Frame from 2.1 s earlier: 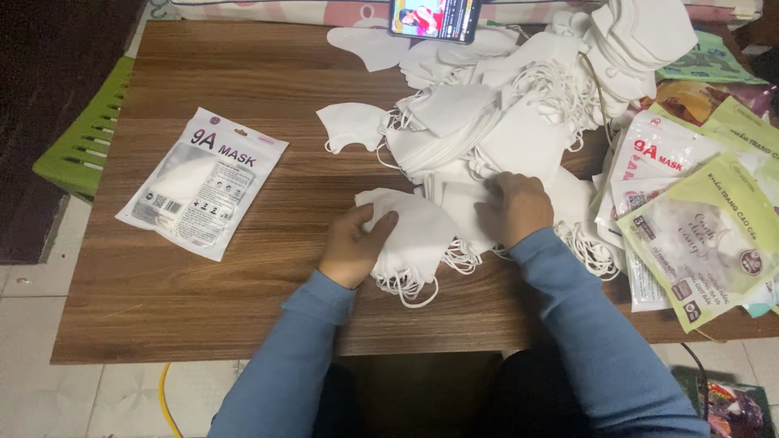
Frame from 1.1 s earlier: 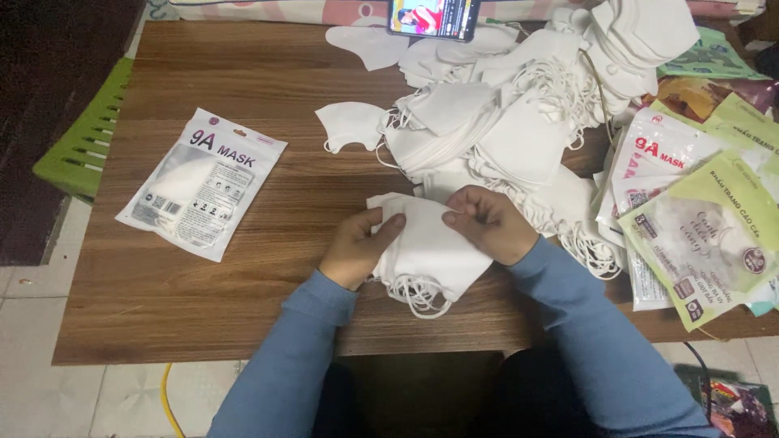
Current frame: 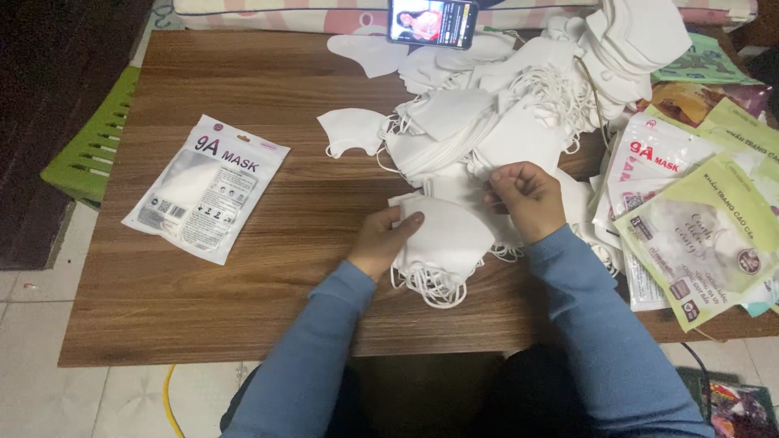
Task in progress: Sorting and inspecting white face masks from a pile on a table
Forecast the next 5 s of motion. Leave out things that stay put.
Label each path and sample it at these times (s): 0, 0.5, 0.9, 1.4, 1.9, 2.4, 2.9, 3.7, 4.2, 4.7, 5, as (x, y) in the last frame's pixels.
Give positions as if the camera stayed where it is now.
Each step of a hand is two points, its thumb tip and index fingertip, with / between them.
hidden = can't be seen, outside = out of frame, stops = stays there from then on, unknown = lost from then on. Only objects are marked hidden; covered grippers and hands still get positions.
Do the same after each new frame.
stack of white face masks: (441, 241) (438, 228) (364, 205) (345, 218) (372, 249) (384, 244) (404, 272) (398, 260) (399, 264) (401, 261) (405, 270)
stack of white face masks: (469, 201) (469, 201) (439, 218) (454, 197) (469, 197) stops
left hand: (431, 217)/(428, 217) (420, 206)/(414, 203) (333, 181)/(336, 175) (314, 193)/(319, 192) (363, 218)/(340, 195) (343, 196)/(374, 211) (416, 266)/(391, 195) (379, 199)/(391, 218) (375, 202)/(388, 222) (377, 189)/(392, 215) (380, 203)/(390, 224)
right hand: (492, 175)/(494, 177) (480, 191)/(482, 188) (426, 245)/(439, 197) (461, 217)/(483, 176) (395, 262)/(385, 231) (387, 256)/(394, 242) (411, 270)/(410, 257) (432, 248)/(423, 208) (432, 258)/(423, 208) (435, 246)/(423, 229) (424, 251)/(419, 233)

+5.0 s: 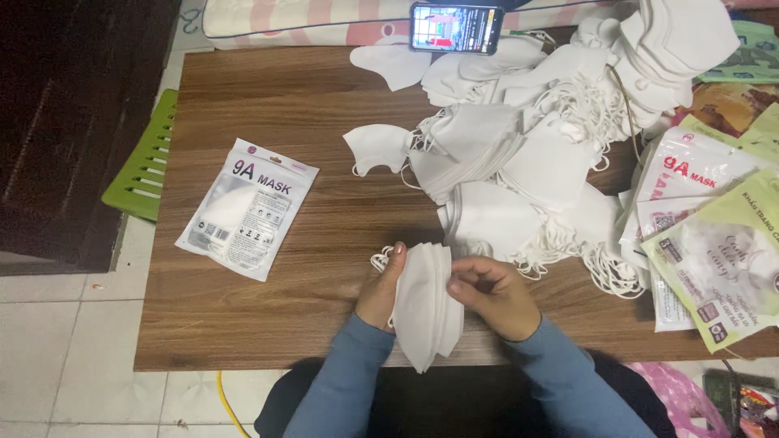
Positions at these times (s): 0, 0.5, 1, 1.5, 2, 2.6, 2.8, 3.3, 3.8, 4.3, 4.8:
right hand: (444, 287)/(440, 267) (446, 281)/(437, 262) (444, 287)/(441, 266) (443, 284)/(437, 261) (451, 289)/(447, 263) (441, 280)/(432, 259) (442, 282)/(437, 261) (445, 288)/(441, 247) (439, 286)/(433, 255) (434, 283)/(433, 244) (431, 300)/(430, 253)

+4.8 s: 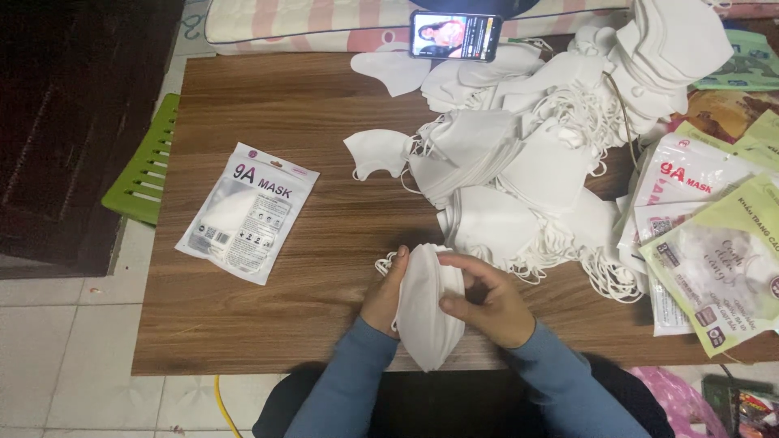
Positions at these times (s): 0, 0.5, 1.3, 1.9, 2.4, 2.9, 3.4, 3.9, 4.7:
stack of white face masks: (428, 305) (429, 302) (430, 263) (419, 273) (378, 245) (266, 223) (215, 241) (411, 246) (523, 259)
light green mask pouch: (722, 264) (722, 264) (722, 264) (722, 264) (722, 264) (739, 263) (448, 257) (393, 328) (385, 305)
left hand: (405, 248)/(418, 270) (405, 248)/(413, 263) (356, 240)/(348, 225) (402, 292)/(402, 251) (383, 272)/(378, 253) (288, 240)/(287, 227) (245, 251)/(247, 239) (415, 284)/(393, 254) (435, 297)/(413, 256)
right hand: (431, 303)/(430, 256) (440, 288)/(435, 244) (462, 267)/(472, 228) (441, 282)/(442, 263) (495, 257)/(496, 231) (684, 308)/(703, 265) (411, 295)/(409, 257) (433, 276)/(427, 242) (516, 246)/(535, 232)

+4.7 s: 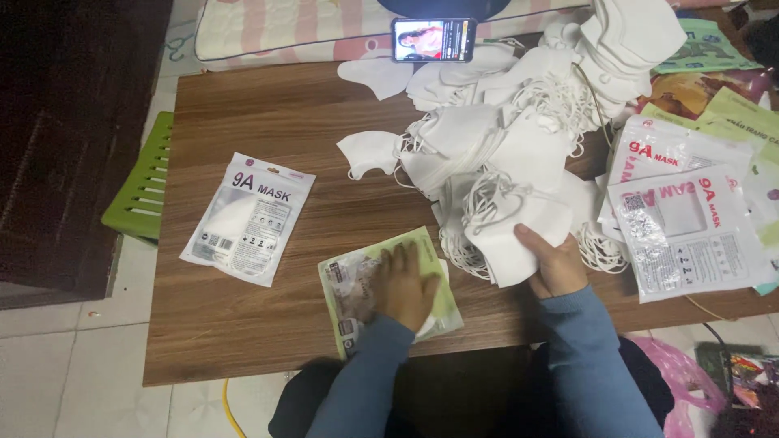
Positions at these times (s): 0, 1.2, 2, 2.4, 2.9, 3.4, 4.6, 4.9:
stack of white face masks: (515, 231) (427, 281) (425, 293) (402, 297) (395, 264) (395, 285) (307, 220) (316, 221)
light green mask pouch: (389, 292) (375, 293) (357, 289) (359, 272) (418, 265) (425, 284) (314, 212) (316, 211)
left hand: (436, 279)/(412, 243) (412, 264)/(407, 259) (407, 260)/(407, 250) (431, 261)/(434, 253) (469, 302)/(460, 281) (393, 277)/(383, 262) (354, 263)/(344, 203) (422, 243)/(424, 219)
right hand: (508, 219)/(524, 206) (429, 272)/(423, 263) (417, 281)/(420, 273) (421, 272)/(422, 266) (435, 272)/(433, 262) (444, 260)/(437, 246) (500, 233)/(495, 214) (480, 214)/(485, 190)

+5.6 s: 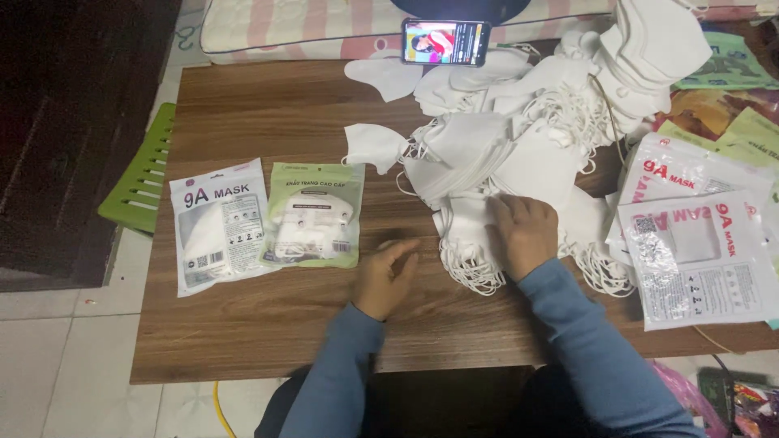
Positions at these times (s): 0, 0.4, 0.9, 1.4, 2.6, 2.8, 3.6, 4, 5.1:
white face mask: (477, 221) (479, 215) (438, 263) (432, 265) (428, 265) (434, 269) (426, 260) (419, 249) (427, 263)
white face mask: hidden hidden hidden (478, 225) (459, 284) (442, 275) hidden hidden hidden
white face mask: hidden hidden hidden hidden hidden hidden (474, 222) (476, 264) hidden
right hand: (491, 224)/(491, 201) (485, 226)/(499, 222) (466, 239)/(466, 228) (490, 226)/(499, 214) (457, 262)/(459, 255) (456, 253)/(460, 242) (478, 229)/(482, 216) (478, 247)/(480, 237) (470, 229)/(473, 205)

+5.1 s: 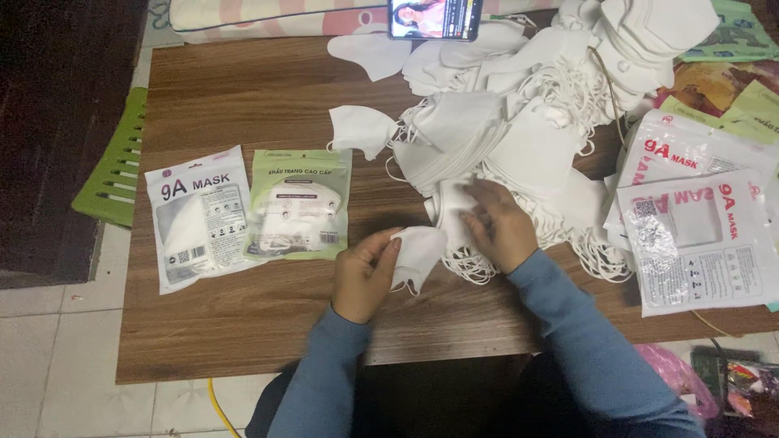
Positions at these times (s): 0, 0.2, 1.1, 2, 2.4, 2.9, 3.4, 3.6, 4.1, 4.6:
white face mask: (464, 211) (464, 211) (465, 211) (467, 267) (447, 282) (442, 285) hidden hidden hidden hidden
white face mask: hidden hidden hidden hidden hidden hidden (467, 213) (468, 210) (480, 236) (443, 275)
left hand: (395, 240)/(401, 229) (396, 241)/(400, 229) (394, 239)/(399, 228) (395, 240)/(399, 229) (412, 246)/(417, 238) (420, 256)/(422, 241) (400, 245)/(403, 232) (400, 244)/(402, 232) (391, 238)/(392, 226) (408, 245)/(412, 231)
right hand: (462, 215)/(465, 191) (466, 218)/(467, 180) (480, 210)/(474, 207) (473, 238)/(472, 223) (443, 259)/(441, 247) (438, 260)/(439, 249) (478, 221)/(488, 194) (481, 217)/(480, 197) (488, 221)/(487, 210) (448, 252)/(446, 245)

